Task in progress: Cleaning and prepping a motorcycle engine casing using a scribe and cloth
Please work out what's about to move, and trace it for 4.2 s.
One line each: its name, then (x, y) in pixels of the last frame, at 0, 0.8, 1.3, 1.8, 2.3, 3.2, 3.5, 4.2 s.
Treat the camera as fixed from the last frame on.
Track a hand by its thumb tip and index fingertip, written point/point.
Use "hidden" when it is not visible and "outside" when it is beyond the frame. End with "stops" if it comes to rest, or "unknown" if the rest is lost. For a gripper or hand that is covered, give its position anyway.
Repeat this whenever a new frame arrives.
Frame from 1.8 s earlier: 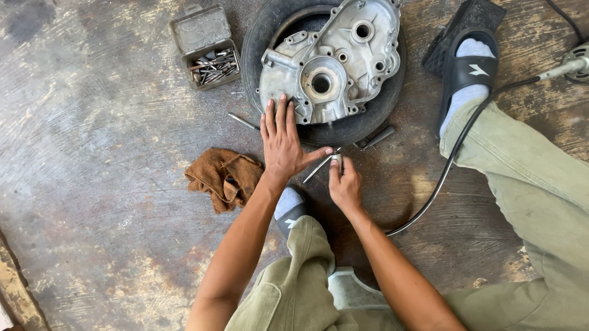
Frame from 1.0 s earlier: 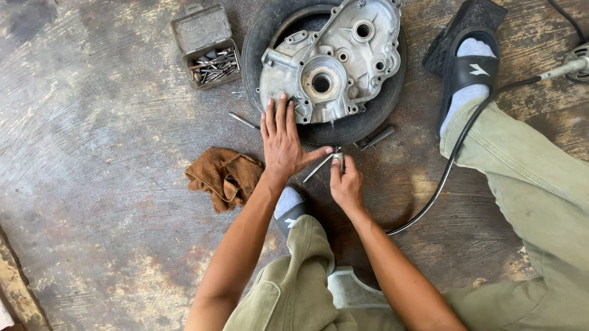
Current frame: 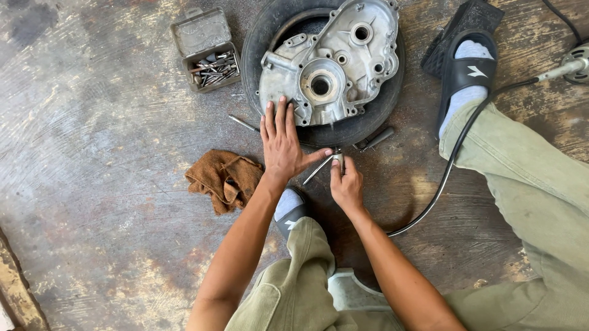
aluminium engine casing: (329, 67) (327, 65) (329, 49) (325, 41) (325, 42) (324, 56) stops
flex-shaft rotary tool handpiece: (338, 160) (335, 160) (353, 146) (346, 139) (345, 139) (338, 154) (337, 152) (333, 153)
left hand: (334, 154)/(291, 104) (331, 151)/(289, 104) (276, 93)/(282, 88) (268, 79)/(274, 72) (270, 79)/(275, 75) (277, 103)/(283, 93) stops
right hand: (335, 162)/(334, 163) (333, 162)/(331, 162) (353, 147)/(345, 142) (347, 141)/(337, 137) (346, 140)/(336, 138) (337, 156)/(334, 157) (335, 153)/(333, 153) (333, 155)/(329, 159)

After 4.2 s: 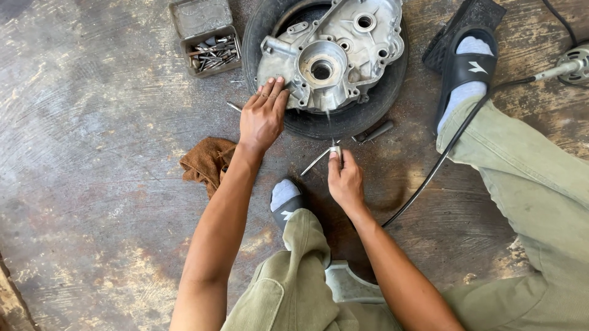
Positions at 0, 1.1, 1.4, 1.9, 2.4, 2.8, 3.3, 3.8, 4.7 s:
right hand: (335, 155)/(331, 158) (335, 155)/(332, 158) (336, 155)/(335, 158) (332, 157)/(332, 160) (331, 157)/(329, 161) (333, 156)/(331, 159) (331, 154)/(327, 159) (324, 154)/(321, 160) (322, 154)/(320, 156)

